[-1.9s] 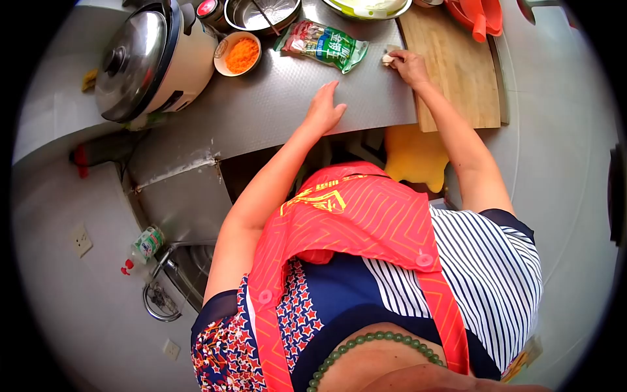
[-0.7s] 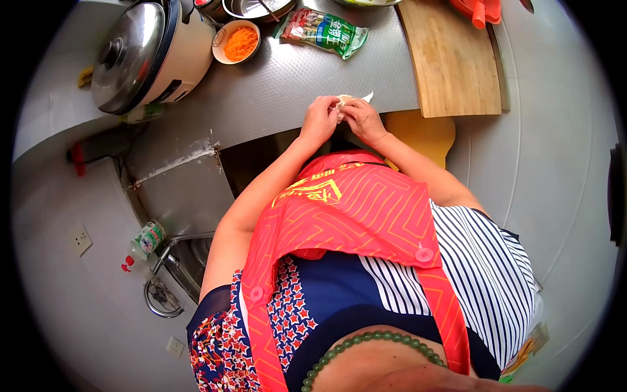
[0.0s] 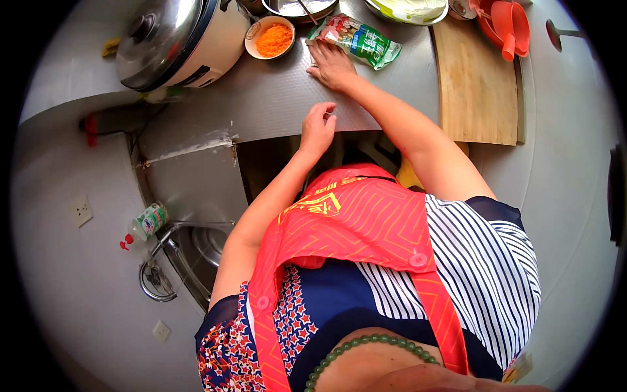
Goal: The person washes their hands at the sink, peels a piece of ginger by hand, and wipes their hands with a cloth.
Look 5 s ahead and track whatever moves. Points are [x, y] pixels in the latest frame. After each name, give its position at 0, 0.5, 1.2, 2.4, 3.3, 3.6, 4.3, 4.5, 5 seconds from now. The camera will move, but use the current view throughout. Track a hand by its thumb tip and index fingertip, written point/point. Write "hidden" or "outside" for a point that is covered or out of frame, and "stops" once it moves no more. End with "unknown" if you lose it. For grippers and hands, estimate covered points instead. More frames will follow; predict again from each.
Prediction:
crumpled white paper towel: [315, 47] [375, 103] [363, 96] [345, 93] stops
green and red sausage packet: [357, 40] [357, 40] [357, 40] [345, 57] [231, 122] [202, 144] [262, 132] [286, 89] [312, 4]
left hand: [333, 117]/[333, 105] [342, 118]/[343, 108] [351, 118]/[352, 107] [321, 72]/[291, 55] [203, 144]/[209, 134] [181, 185]/[181, 171] [233, 164]/[238, 149] [252, 123]/[261, 105] [296, 11]/[308, 6]
right hand: [308, 69]/[311, 44] [374, 127]/[368, 112] [361, 120]/[353, 109] [369, 59]/[370, 54] [275, 95]/[277, 102] [210, 143]/[212, 136] [269, 131]/[274, 124] [311, 87]/[306, 81] [328, 3]/outside

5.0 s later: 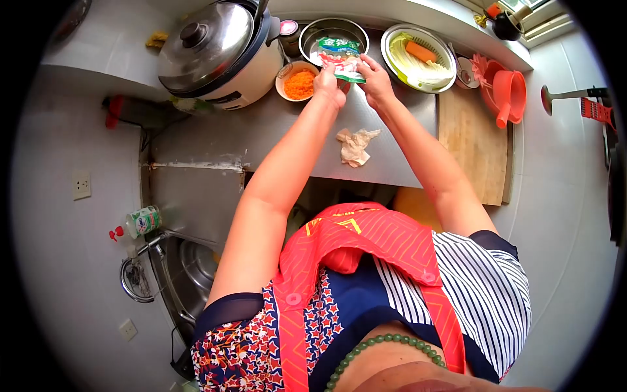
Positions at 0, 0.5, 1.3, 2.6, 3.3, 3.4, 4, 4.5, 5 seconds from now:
crumpled white paper towel: [356, 146] [356, 146] [367, 66] [296, 139] [195, 139] [186, 137] [145, 154] [162, 166] [175, 201]
green and red sausage packet: [341, 60] [332, 51] stops
left hand: [328, 64]/[338, 61] [353, 79]/[347, 72] [353, 139]/[351, 118] [313, 169]/[305, 148] [207, 153]/[205, 147] [199, 149]/[196, 143] [156, 154]/[153, 154] [182, 166]/[175, 166] [199, 200]/[185, 193]
right hand: [356, 63]/[358, 57] [378, 77]/[375, 72] [358, 85]/[360, 71] [303, 156]/[300, 140] [208, 153]/[203, 136] [199, 151]/[194, 135] [162, 161]/[152, 154] [181, 173]/[172, 166] [196, 203]/[186, 194]

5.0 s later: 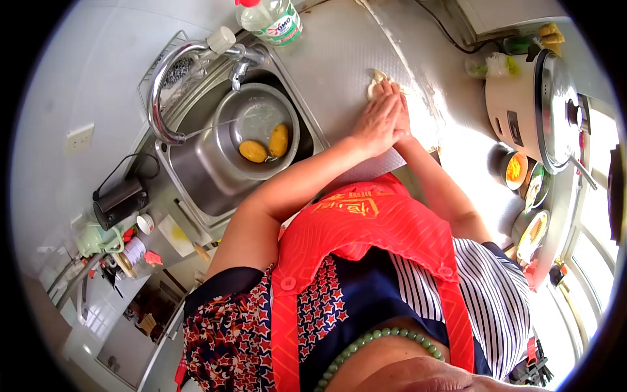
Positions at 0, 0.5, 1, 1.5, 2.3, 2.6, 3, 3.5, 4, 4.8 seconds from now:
crumpled white paper towel: [380, 84] [326, 3] [320, 8] [325, 76] [273, 74] [262, 59] [269, 64] [317, 38] [299, 50] [330, 143]
left hand: [405, 126]/[401, 98] [348, 27]/[336, 13] [337, 27]/[320, 15] [344, 104]/[322, 78] [268, 102]/[240, 87] [288, 110]/[266, 97] [289, 117]/[275, 100] [287, 110]/[280, 95] [298, 106]/[292, 93] [303, 145]/[302, 129]
right hand: [375, 105]/[380, 84] [319, 28]/[317, 8] [312, 34]/[304, 21] [321, 91]/[316, 83] [273, 81]/[269, 77] [268, 73]/[262, 63] [272, 75]/[270, 74] [316, 43]/[309, 37] [297, 62]/[292, 52] [338, 156]/[328, 145]

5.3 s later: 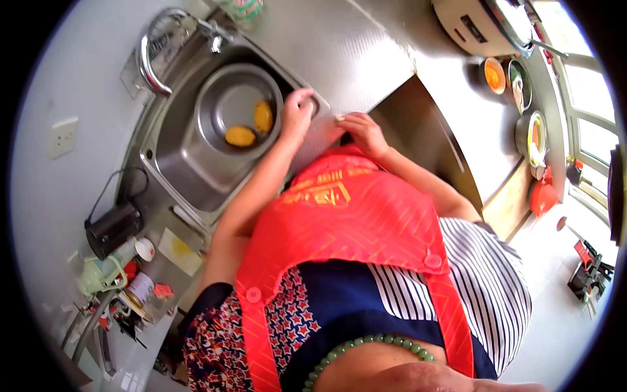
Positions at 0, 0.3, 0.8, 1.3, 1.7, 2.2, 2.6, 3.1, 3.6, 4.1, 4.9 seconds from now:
crumpled white paper towel: [340, 119] [332, 112] [299, 54] [311, 28] [332, 9] [325, 5] [217, 24] [218, 26] [228, 18] [222, 32] [229, 51]
dish soap bottle with red pump: [243, 8] [243, 8] [239, 3] outside outside outside stops
left hand: [308, 105]/[311, 93] [321, 103]/[321, 91] [253, 23]/[226, 20] outside outside [312, 32]/[302, 23] [274, 49]/[265, 44] [260, 53]/[251, 49] [266, 54]/[258, 51] [256, 61]/[249, 57] [249, 62]/[245, 58]
right hand: [349, 132]/[343, 123] [344, 118]/[336, 115] [300, 44]/[295, 36] [310, 20]/[304, 19] [337, 1]/outside [328, 2]/outside [228, 17]/[223, 16] [229, 27]/[219, 30] [231, 16]/[228, 16] [228, 30]/[221, 32] [237, 49]/[238, 47]

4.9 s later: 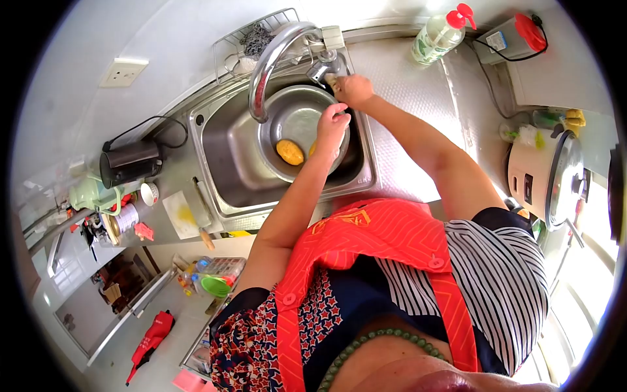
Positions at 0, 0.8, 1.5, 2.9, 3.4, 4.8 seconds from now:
crumpled white paper towel: [333, 82] [334, 69] [349, 39] [303, 66] hidden hidden
left hand: [349, 116]/[347, 106] [341, 119]/[340, 112] [344, 122]/[342, 114] [302, 64]/[298, 60] [317, 54]/[313, 42] [316, 55]/[314, 45]
right hand: [342, 86]/[343, 83] [328, 70]/[338, 64] [342, 45]/[344, 35] [350, 64]/[346, 54] [337, 52]/[331, 47] [343, 68]/[335, 61]

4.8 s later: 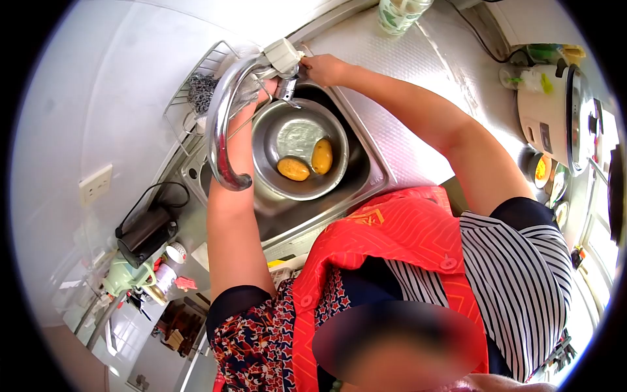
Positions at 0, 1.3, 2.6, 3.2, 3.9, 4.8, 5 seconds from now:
left hand: [276, 69]/[270, 58] [269, 81]/[273, 77] [275, 86]/[277, 77] [259, 102]/[266, 88] [267, 88]/[270, 81] [282, 73]/[285, 69] [278, 74]/[280, 69]
right hand: [310, 71]/[300, 66] [317, 78]/[299, 59] [312, 63]/[307, 65] [334, 93]/[324, 92] [329, 119]/[321, 117] [333, 113]/[327, 108] [330, 111]/[326, 105]

